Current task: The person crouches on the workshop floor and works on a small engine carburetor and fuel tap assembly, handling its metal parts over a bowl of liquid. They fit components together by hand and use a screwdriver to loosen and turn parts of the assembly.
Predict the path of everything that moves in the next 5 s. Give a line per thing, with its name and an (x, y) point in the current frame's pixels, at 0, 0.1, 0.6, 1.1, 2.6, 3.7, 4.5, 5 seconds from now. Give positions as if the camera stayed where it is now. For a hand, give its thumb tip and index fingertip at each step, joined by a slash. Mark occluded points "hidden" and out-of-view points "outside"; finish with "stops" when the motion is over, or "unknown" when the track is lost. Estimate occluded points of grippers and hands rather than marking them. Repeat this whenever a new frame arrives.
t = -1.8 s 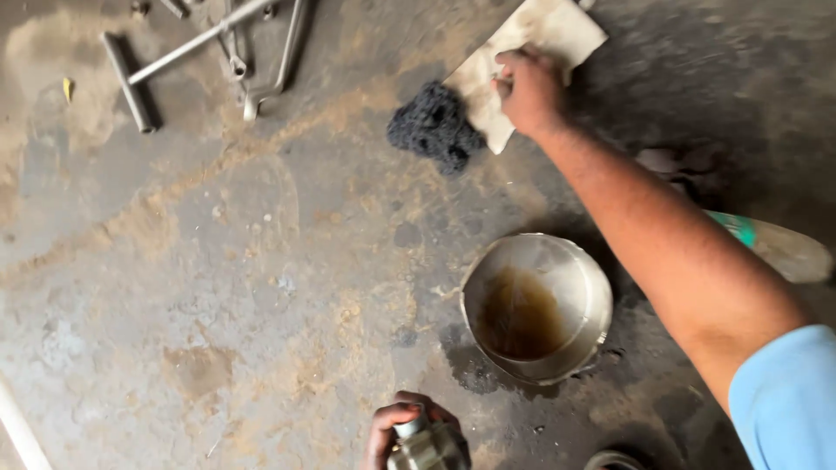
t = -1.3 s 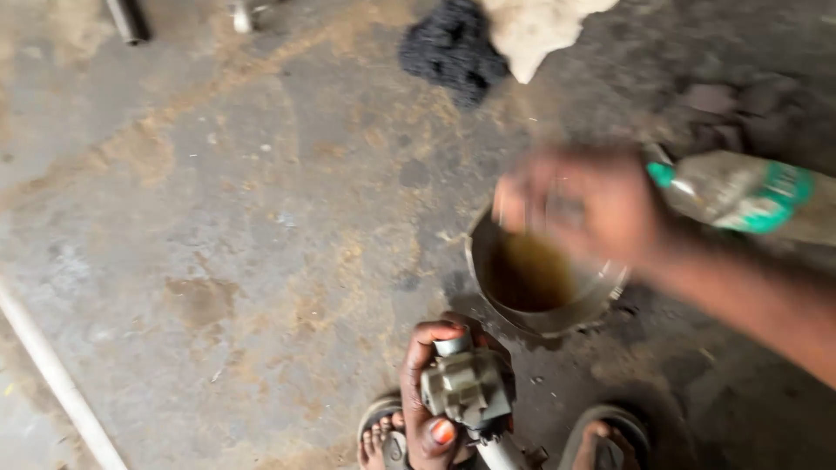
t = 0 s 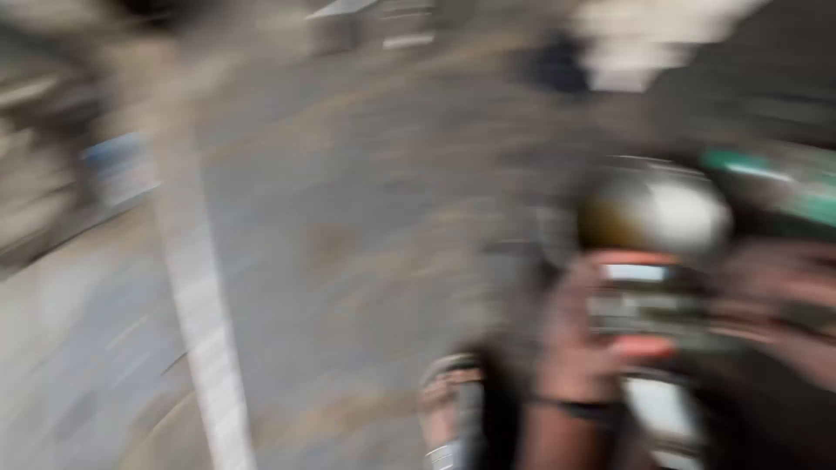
metal carburetor with intake pipe: (647, 326) (627, 337) (677, 345) (687, 345) (676, 336) (718, 365) (675, 357) (679, 347)
left hand: (630, 322)/(604, 257) (623, 345)/(608, 267) (663, 348)/(662, 278) (679, 349)/(672, 284) (665, 344)/(652, 275) (740, 402)/(692, 304) (660, 366)/(666, 294) (670, 358)/(666, 294)

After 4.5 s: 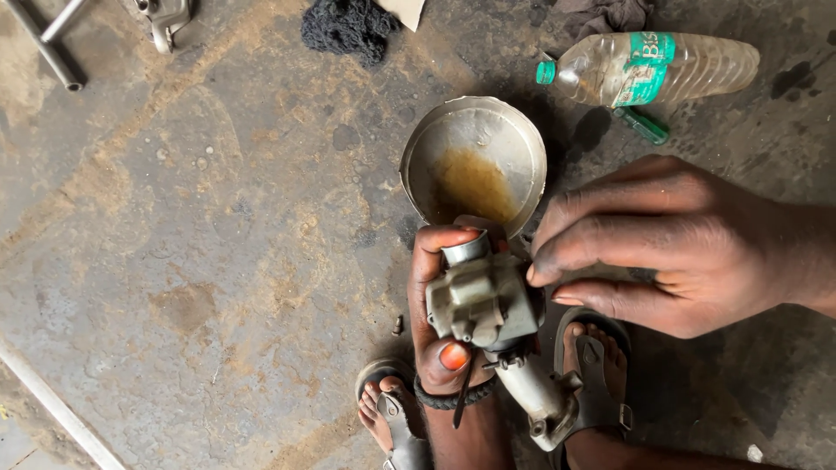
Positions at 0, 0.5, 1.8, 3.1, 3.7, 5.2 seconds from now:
metal carburetor with intake pipe: (487, 308) (491, 291) (424, 264) (478, 234) (475, 233) (471, 249)
clear plastic bottle with green label: (648, 69) (648, 69) (648, 69) (648, 69) (648, 69) (669, 40)
left hand: (463, 342)/(470, 231) (472, 324)/(473, 227) (414, 283)/(393, 222) (543, 253)/(463, 209) (537, 251)/(460, 208) (485, 262)/(446, 211)
right hand: (566, 310)/(546, 274) (554, 291)/(552, 268) (523, 322)/(528, 322) (514, 274)/(503, 258) (513, 269)/(506, 255) (664, 138)/(656, 98)

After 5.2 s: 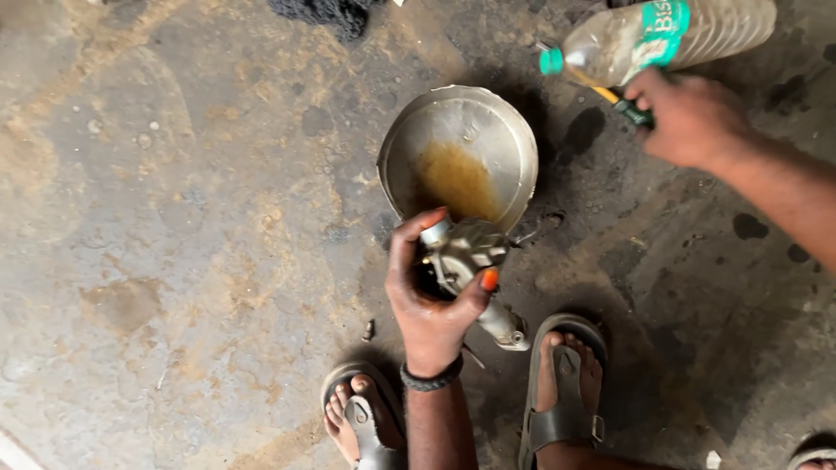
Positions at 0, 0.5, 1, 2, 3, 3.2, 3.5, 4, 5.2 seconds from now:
metal carburetor with intake pipe: (468, 258) (529, 298) (562, 351) (410, 386) (408, 379) (449, 375) (460, 385) (359, 358) (428, 287)
screwdriver with green handle and yellow shaft: (611, 98) (629, 146) (520, 213) (442, 244) (441, 246) (463, 246) (471, 252) hidden (681, 272)
clear plastic bottle with green label: (661, 34) (656, 60) (677, 105) stops
left hand: (483, 274)/(439, 216) (548, 328)/(507, 243) (567, 394)/(552, 269) (384, 344)/(382, 276) (386, 338)/(382, 269) (422, 412)/(427, 279) (434, 378)/(447, 274) (324, 394)/(343, 273) (425, 322)/(413, 240)
right hand: (647, 135)/(641, 93) (693, 97)/(674, 82) (538, 228)/(493, 169) (565, 233)/(549, 218) (542, 255)/(516, 239) (519, 267)/(494, 236) (529, 277)/(498, 246) unknown

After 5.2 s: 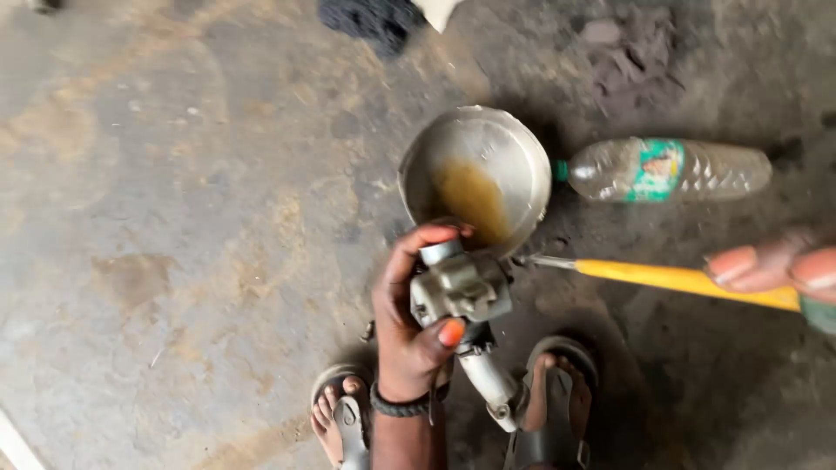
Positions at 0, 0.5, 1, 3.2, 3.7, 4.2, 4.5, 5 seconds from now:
metal carburetor with intake pipe: (464, 298) (473, 292) (470, 282) hidden (488, 301) (472, 272) (474, 280) (589, 323)
screwdriver with green handle and yellow shaft: (731, 287) (690, 291) (616, 303) hidden hidden hidden (668, 245) (643, 272)
left hand: (460, 334)/(450, 247) (464, 329)/(452, 222) (462, 304)/(450, 220) (468, 274)/(463, 226) (477, 283)/(468, 224) (489, 293)/(464, 218) (463, 308)/(438, 221) (625, 379)/(547, 308)
right hand: (784, 230)/(765, 220) (779, 323)/(760, 285) (790, 346)/(711, 255) unknown

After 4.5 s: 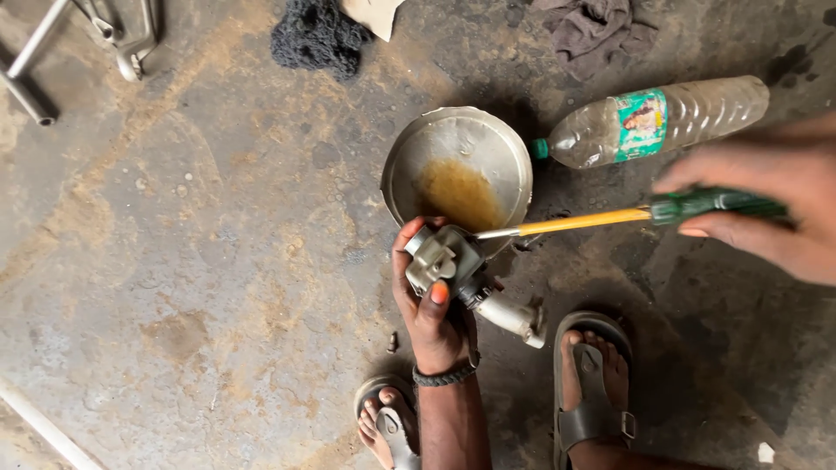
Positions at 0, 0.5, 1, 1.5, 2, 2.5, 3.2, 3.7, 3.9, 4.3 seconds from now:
metal carburetor with intake pipe: (451, 265) (549, 287) (526, 243) (428, 263) (369, 275) (384, 268) (396, 257) (407, 250) (405, 237) (419, 222)
screwdriver with green handle and yellow shaft: (627, 215) (591, 237) (530, 331) (508, 331) (523, 362) (535, 346) (541, 347) (544, 341) (536, 335) (553, 328)
left hand: (438, 287)/(418, 219) (587, 334)/(507, 277) (475, 278)/(454, 219) (378, 311)/(372, 237) (289, 325)/(326, 235) (333, 298)/(302, 249) (346, 280)/(319, 237) (356, 267)/(336, 228) (363, 245)/(338, 207) (373, 234)/(356, 201)
right hand: (686, 224)/(683, 202) (552, 328)/(542, 237) (542, 318)/(542, 253) (539, 382)/(526, 300) (559, 393)/(537, 347) (556, 378)/(560, 342) (561, 380)/(551, 343) (581, 391)/(554, 348) (571, 360)/(561, 344) (592, 331)/(580, 352)

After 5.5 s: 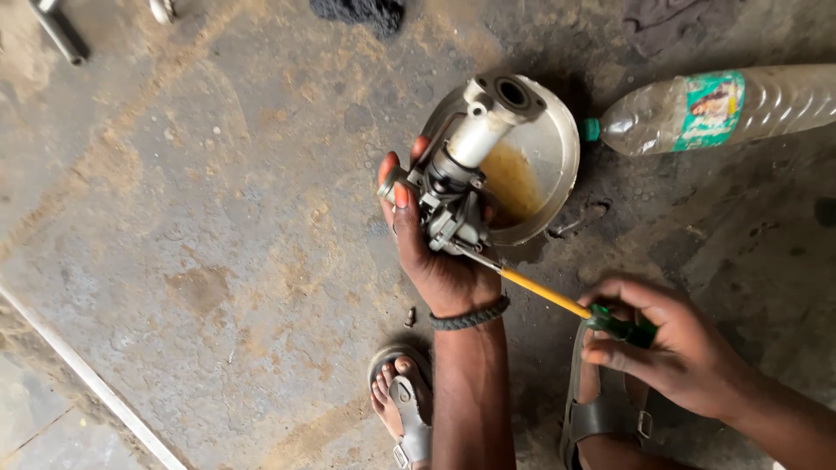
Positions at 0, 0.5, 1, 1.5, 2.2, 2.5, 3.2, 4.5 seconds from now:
metal carburetor with intake pipe: (451, 189) (435, 141) (450, 137) (459, 155) (469, 171) (469, 178) (463, 189) (633, 227)
screwdriver with green handle and yellow shaft: (559, 300) (561, 283) (566, 286) (573, 288) (570, 300) (565, 300) (557, 301) (699, 164)
left hand: (397, 199)/(389, 156) (351, 172)/(355, 96) (390, 155)/(383, 94) (415, 171)/(394, 111) (430, 181)/(414, 131) (429, 180)/(410, 141) (415, 198)/(408, 154) (574, 206)/(586, 147)
right hand: (593, 343)/(570, 319) (594, 325)/(590, 317) (614, 326)/(587, 311) (627, 301)/(596, 317) (614, 329)/(570, 333) (607, 323)/(575, 332) (593, 333)/(574, 318) (602, 264)/(658, 203)

